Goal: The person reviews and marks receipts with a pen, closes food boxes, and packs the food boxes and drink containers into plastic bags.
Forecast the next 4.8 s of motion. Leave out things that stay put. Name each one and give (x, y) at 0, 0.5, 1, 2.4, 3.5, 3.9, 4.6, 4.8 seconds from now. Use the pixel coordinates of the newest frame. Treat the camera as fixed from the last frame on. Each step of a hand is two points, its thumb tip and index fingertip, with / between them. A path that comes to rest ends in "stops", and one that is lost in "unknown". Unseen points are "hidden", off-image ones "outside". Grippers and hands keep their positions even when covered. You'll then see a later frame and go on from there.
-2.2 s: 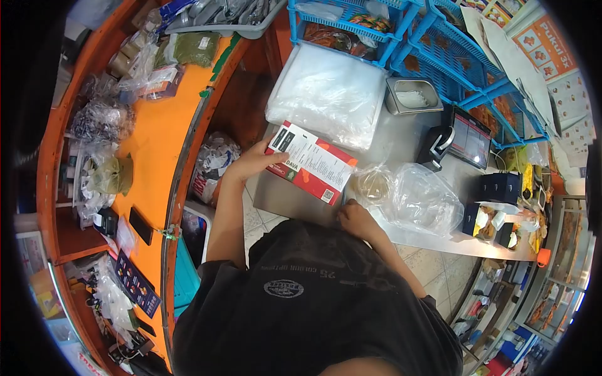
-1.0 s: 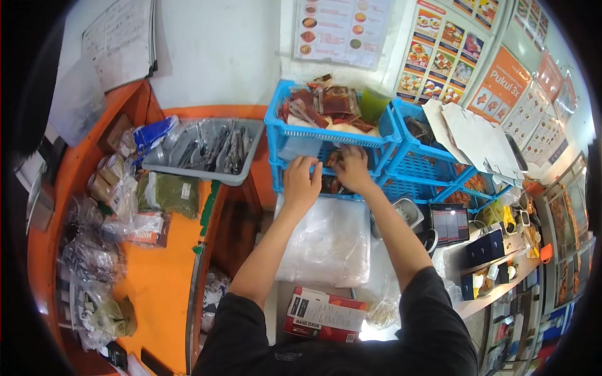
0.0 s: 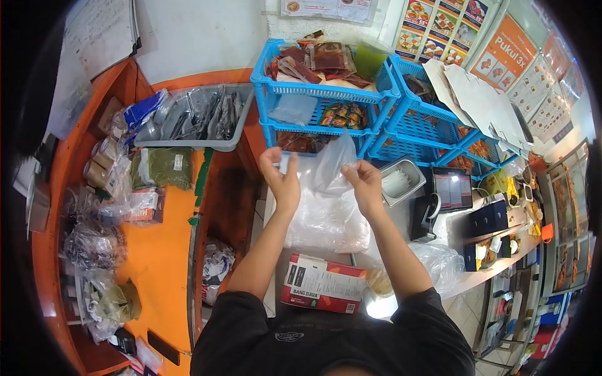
red food box with receipt: (324, 285) (324, 285) (324, 285) (324, 285) (323, 311) (459, 275) (423, 265) (423, 265)
clear plastic carrier bag: (438, 266) (438, 266) (438, 266) (438, 266) (438, 266) (429, 269) (417, 273) (424, 271)
thin clear plastic glove: (332, 166) (341, 175) (325, 178) (443, 269) hidden hidden hidden hidden
left hand: (296, 156)/(288, 154) (328, 174)/(330, 175) (317, 169)/(319, 171) (329, 274)/(333, 256) (275, 311)/(275, 284) (447, 279)/(434, 259) (397, 250)/(395, 242) (405, 247)/(403, 245)
right hand: (343, 168)/(345, 173) (352, 171)/(351, 174) (332, 179)/(331, 177) (450, 269)/(447, 265) (372, 310)/(359, 294) (484, 264)/(466, 265) (443, 246)/(436, 247) (456, 243)/(449, 241)

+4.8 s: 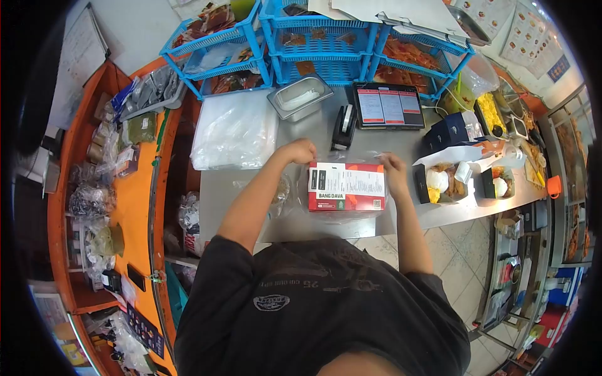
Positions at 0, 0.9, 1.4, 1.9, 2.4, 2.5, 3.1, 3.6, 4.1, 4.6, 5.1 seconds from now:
red food box with receipt: (346, 186) (349, 181) (347, 176) (347, 174) (337, 178) (338, 179) (335, 195) stops
clear plastic carrier bag: (346, 193) (348, 183) (347, 178) (348, 170) (345, 169) (344, 171) (345, 185) (338, 188) stops
left hand: (311, 161)/(313, 161) (306, 173)/(304, 163) (305, 163)/(300, 162) (296, 140)/(299, 144) (290, 141)/(290, 106) (278, 138)/(276, 100) (274, 161)/(280, 127) (166, 135)/(171, 134) (140, 99)/(137, 100) (131, 108)/(132, 108) (148, 157)/(153, 159)
right hand: (382, 159)/(377, 158) (380, 188)/(382, 184) (368, 191)/(376, 181) (398, 174)/(403, 164) (418, 146)/(420, 134) (424, 140)/(423, 132) (434, 156)/(435, 145) (175, 191)/(178, 189) (184, 195)/(189, 195) (187, 192)/(192, 193) (149, 154)/(155, 141)

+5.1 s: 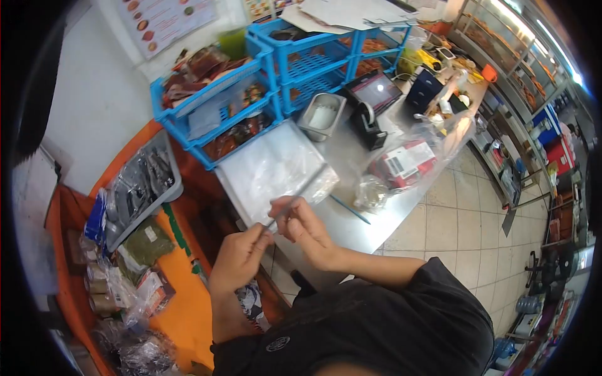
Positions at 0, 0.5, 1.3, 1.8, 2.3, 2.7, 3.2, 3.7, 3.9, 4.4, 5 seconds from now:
clear plastic carrier bag: (414, 158) (416, 148) (390, 158) (390, 157) (406, 157) (407, 160) (414, 168) (413, 166) (402, 160) (407, 163) (409, 168)
plastic-wrapped drink cup: (373, 194) (372, 192) (371, 191) (448, 139) (435, 136) hidden hidden hidden hidden hidden hidden
left hand: (267, 237)/(268, 237) (447, 145)/(426, 111) (385, 200)/(368, 168) (470, 154)/(463, 103) (451, 145)/(429, 117) (448, 153)/(439, 135) (431, 161)/(423, 148) (422, 169)/(427, 146) (410, 133)/(418, 127) (443, 137)/(449, 135) (453, 157)/(434, 123)
right hand: (288, 223)/(276, 206) (459, 133)/(457, 131) (413, 146)/(399, 140) (423, 115)/(426, 110) (466, 121)/(463, 117) (461, 122)/(459, 120) (468, 124)/(467, 122) (473, 125)/(472, 122) (456, 126)/(453, 127) (456, 140)/(454, 132) (448, 140)/(443, 135)

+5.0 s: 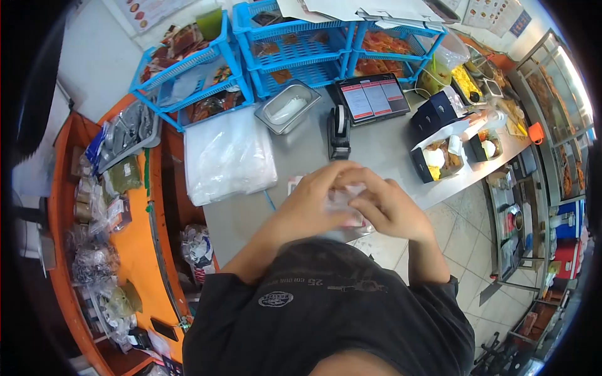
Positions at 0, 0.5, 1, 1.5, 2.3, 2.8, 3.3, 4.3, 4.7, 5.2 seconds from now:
red food box with receipt: (331, 205) (319, 231) (322, 210) (344, 158) (305, 212) (311, 199) (317, 196) (306, 207) stops
clear plastic carrier bag: (340, 202) (341, 213) (336, 194) (360, 159) (330, 198) (332, 191) (326, 193) (336, 188) stops
plastic-wrapped drink cup: hidden hidden (373, 183) (368, 183) (361, 184) (364, 188) (360, 190) (369, 187) stops
left hand: (356, 224)/(357, 165) (349, 235)/(372, 213) (354, 170)/(350, 183) (306, 143)/(293, 151) (309, 185)/(311, 194) (337, 189)/(334, 186) (332, 194)/(330, 189) (334, 183)/(329, 185) (335, 182)/(331, 183) (340, 187)/(332, 186)
right hand: (351, 200)/(345, 189) (290, 197)/(284, 186) (400, 189)/(408, 177) (369, 174)/(339, 165) (371, 107)/(372, 102) (375, 116)/(382, 111) (373, 118)/(381, 112) (379, 118)/(386, 111) (374, 104)/(375, 94) (385, 116)/(391, 111)

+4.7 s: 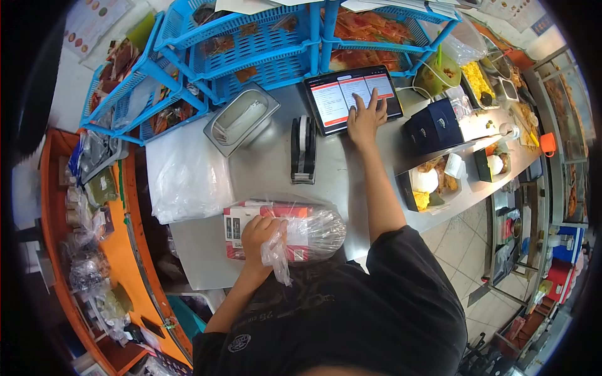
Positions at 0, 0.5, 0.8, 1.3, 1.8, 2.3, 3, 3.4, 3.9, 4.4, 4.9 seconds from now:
red food box with receipt: (267, 232) (264, 234) (258, 237) (256, 239) (255, 245) (256, 253) (262, 250) (263, 246) (263, 243) (261, 246) (266, 241)
clear plastic carrier bag: (284, 231) (281, 234) (274, 239) (271, 243) (271, 251) (274, 256) (275, 251) (277, 250) (276, 248) (274, 251) (274, 246)
plastic-wrapped drink cup: (326, 231) (324, 231) (315, 240) (303, 250) (306, 255) (313, 254) (323, 253) (324, 250) (323, 248) (323, 250) (255, 275)
white cable tie: hidden hidden hidden hidden hidden (282, 227) (278, 261) (278, 247) (277, 247) (275, 249) hidden
left hand: (284, 226)/(278, 227) (287, 234)/(278, 233) (282, 248)/(276, 234) (271, 252)/(271, 237) (268, 255)/(271, 244) (268, 258)/(269, 250) (273, 241)/(273, 230) (273, 248)/(273, 238) (272, 245)/(272, 239) (273, 252)/(274, 247) (278, 250)/(274, 239)
right hand: (353, 110)/(356, 95) (365, 128)/(373, 121) (260, 110)/(259, 104) (240, 113)/(241, 110) (272, 205)/(272, 202) (301, 235)/(299, 232) (286, 267)/(283, 260) (282, 253)/(283, 253) (282, 255)/(281, 255) (278, 252)/(280, 251) (300, 247)/(301, 247)

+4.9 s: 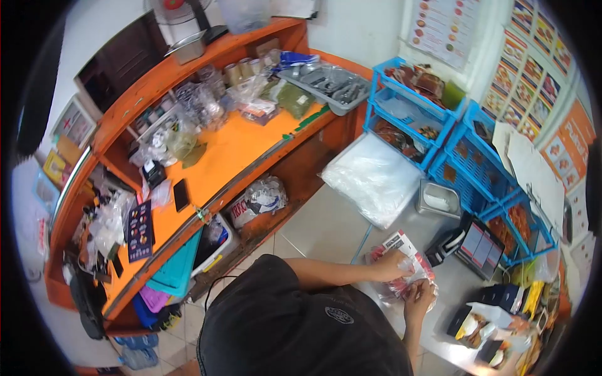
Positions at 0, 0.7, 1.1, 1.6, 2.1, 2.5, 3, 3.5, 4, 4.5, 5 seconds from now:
red food box with receipt: (403, 266) (326, 216) (222, 131) (223, 128) (220, 133) (222, 139) (223, 140) (222, 139) (223, 139) (224, 140) (272, 107)
clear plastic carrier bag: (403, 274) (343, 211) (231, 128) (231, 125) (228, 132) (232, 137) (233, 138) (231, 136) (233, 136) (235, 137) (275, 100)
plastic-wrapped drink cup: (415, 272) (372, 213) (247, 121) (246, 117) (245, 127) (249, 131) (251, 131) (246, 130) (250, 129) (253, 131) (288, 83)
pack of green sheets: (293, 98) (293, 98) (293, 98) (290, 95) (249, 99) (236, 139) stops
pack of green sheets: hidden hidden hidden hidden (261, 79) (261, 79) (275, 88) (233, 128) (249, 151) stops
bagged dark and orange food box: (259, 110) (259, 110) (259, 110) (259, 110) (259, 110) (251, 107) (253, 103) (253, 103) (254, 93) (256, 80) (249, 72)
left hand: (408, 277)/(410, 269) (321, 194)/(333, 178) (223, 133)/(227, 123) (224, 130)/(226, 122) (220, 140)/(224, 131) (221, 146)/(227, 137) (223, 146)/(228, 136) (223, 143)/(227, 134) (223, 146)/(228, 136) (226, 145)/(230, 135) (264, 93)/(270, 95)
right hand: (412, 288)/(414, 289) (444, 251)/(440, 253) (293, 142)/(297, 140) (291, 104)/(294, 92) (255, 94)/(254, 86) (247, 100)/(250, 99) (280, 88)/(280, 82) (234, 113)/(228, 109) (270, 107)/(270, 95) (273, 97)/(273, 85) (331, 96)/(331, 97)

